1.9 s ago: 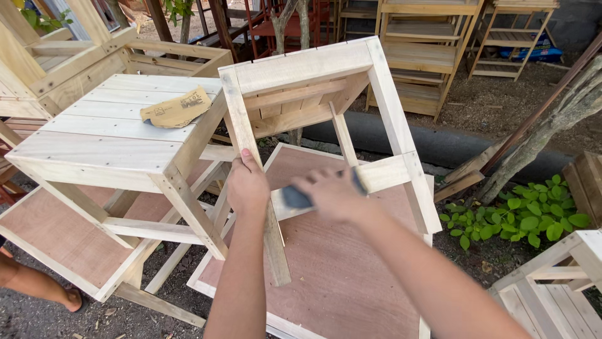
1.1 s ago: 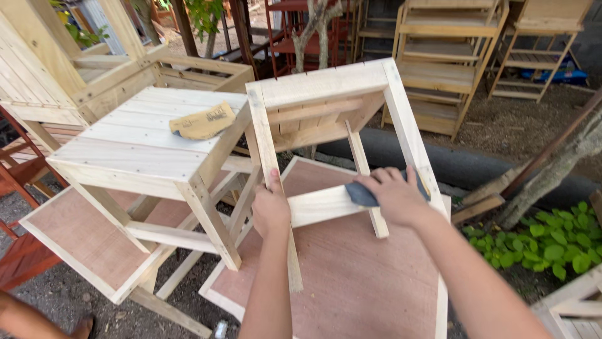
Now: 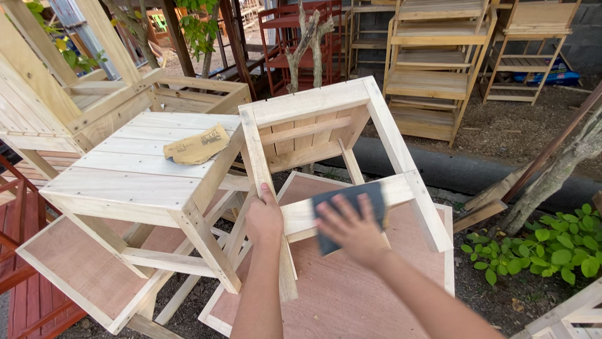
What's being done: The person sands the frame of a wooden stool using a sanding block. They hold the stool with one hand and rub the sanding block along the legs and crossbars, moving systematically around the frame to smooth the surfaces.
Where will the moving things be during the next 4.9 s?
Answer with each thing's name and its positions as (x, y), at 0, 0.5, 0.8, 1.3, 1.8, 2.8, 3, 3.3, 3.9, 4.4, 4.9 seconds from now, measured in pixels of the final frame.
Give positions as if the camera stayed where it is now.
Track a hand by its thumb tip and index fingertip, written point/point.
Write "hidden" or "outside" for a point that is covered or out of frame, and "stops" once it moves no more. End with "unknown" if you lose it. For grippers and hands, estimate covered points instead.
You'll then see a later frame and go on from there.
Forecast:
dark gray sandpaper pad: (348, 216) (344, 215) (374, 207) (378, 196) (375, 197) (324, 216) (371, 198) (317, 226) (345, 209) (354, 208) (357, 205)
right hand: (355, 233)/(315, 221) (344, 239)/(309, 224) (375, 223)/(340, 197) (371, 216)/(342, 183) (365, 216)/(357, 175) (322, 231)/(301, 196) (365, 219)/(351, 178) (318, 241)/(301, 204) (344, 232)/(317, 196) (345, 231)/(325, 196) (355, 224)/(331, 185)

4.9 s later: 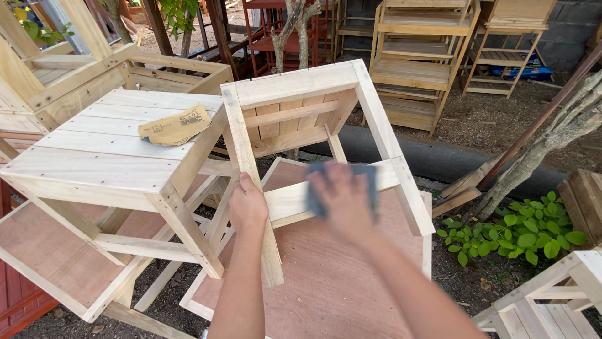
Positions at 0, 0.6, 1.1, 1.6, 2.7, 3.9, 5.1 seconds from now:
dark gray sandpaper pad: (341, 191) (389, 183) (367, 189) (349, 195) (356, 191) (317, 216) (333, 205)
right hand: (338, 210)/(315, 171) (373, 197)/(358, 153) (352, 209)/(335, 166) (340, 212)/(327, 175) (352, 178)/(355, 169) (303, 205)/(307, 189) (324, 199)/(332, 180)

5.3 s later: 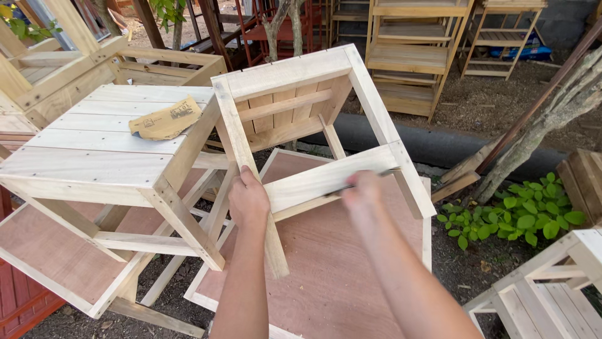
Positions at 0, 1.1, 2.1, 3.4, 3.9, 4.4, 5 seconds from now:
dark gray sandpaper pad: (360, 184) (316, 195) (358, 182) (361, 176) (314, 200) (310, 186) (358, 162)
left hand: (243, 166)/(250, 180) (241, 163)/(250, 178) (243, 164)/(250, 178) (240, 165)/(246, 179) (231, 164)/(233, 175) (232, 165)/(234, 172) (243, 161)/(245, 174)
right hand: (333, 178)/(336, 172) (301, 204)/(277, 183) (326, 201)/(317, 170) (341, 196)/(348, 157) (313, 207)/(308, 167) (304, 203)/(271, 182) (357, 172)/(332, 150)

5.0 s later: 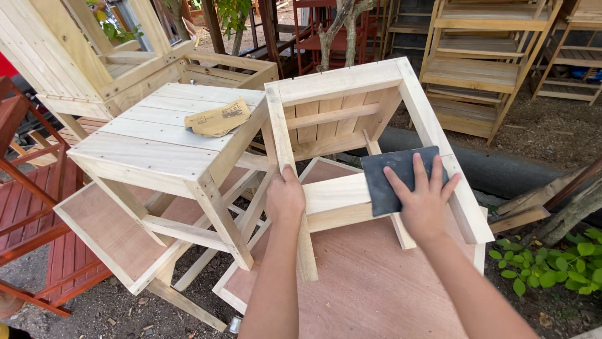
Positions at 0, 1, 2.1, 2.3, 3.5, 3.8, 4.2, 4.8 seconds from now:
dark gray sandpaper pad: (404, 180) (351, 190) (388, 211) (388, 223) (338, 209) (374, 201) (381, 200) (351, 209)
left hand: (284, 165)/(284, 178) (274, 166)/(273, 176) (273, 163)/(273, 174) (272, 160)/(274, 174) (276, 164)/(278, 176) stops
right hand: (402, 190)/(376, 164) (364, 200)/(335, 193) (373, 230)/(360, 203) (388, 226)/(402, 204) (355, 202)/(360, 197) (373, 198)/(378, 194) (376, 196)/(380, 193) (355, 206)/(358, 198)

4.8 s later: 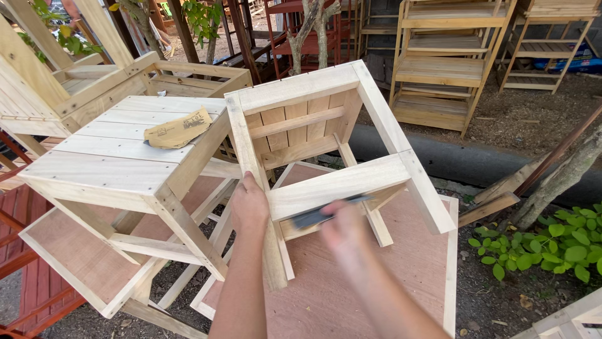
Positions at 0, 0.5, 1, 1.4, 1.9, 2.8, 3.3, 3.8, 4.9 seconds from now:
unpainted wooden stool: (325, 155) (327, 156) (328, 155) (331, 158) (334, 170) (343, 157) (342, 162) (331, 157) (341, 167)
dark gray sandpaper pad: (326, 211) (370, 197) (340, 225) (355, 181) (367, 211) (390, 190) (398, 187) (391, 182) (367, 202)
left hand: (246, 173)/(252, 187) (248, 172)/(254, 187) (250, 172)/(256, 187) (254, 178)/(255, 191) (264, 160)/(267, 188) (302, 164)/(284, 174) (303, 169)/(293, 185) (287, 160)/(285, 178) (286, 175)/(283, 191)
right hand: (330, 207)/(333, 199) (352, 194)/(357, 190) (359, 224)/(355, 211) (359, 194)/(336, 171) (366, 238)/(348, 197) (401, 204)/(372, 180) (397, 202)/(376, 179) (387, 191)/(370, 175) (375, 212)/(356, 190)

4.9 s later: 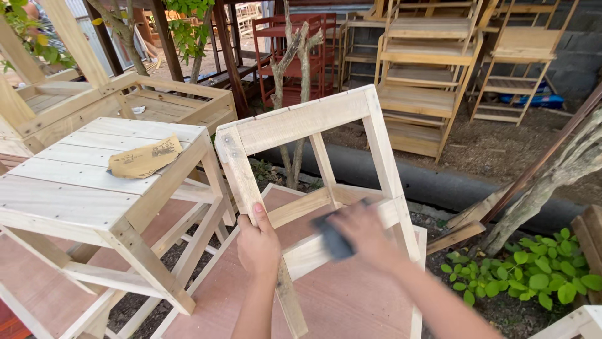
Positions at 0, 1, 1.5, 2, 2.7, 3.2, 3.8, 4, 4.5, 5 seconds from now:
dark gray sandpaper pad: (340, 231) (353, 228) (316, 243) (275, 229) (355, 138) (332, 136) (298, 150) (291, 152) (309, 151) (347, 132)
left hand: (259, 204)/(256, 218) (255, 211)/(249, 226) (249, 211)/(255, 217) (245, 204)/(252, 200) (267, 153)/(215, 150) (267, 166)/(217, 158) (230, 172)/(220, 160) (235, 173)/(222, 160) stops
right hand: (348, 241)/(330, 218) (364, 239)/(330, 230) (342, 252)/(309, 231) (270, 262)/(264, 221) (335, 170)/(348, 130) (323, 149)/(313, 113) (290, 177)/(262, 170) (294, 176)/(268, 172) (307, 171)/(275, 170) (340, 146)/(321, 112)

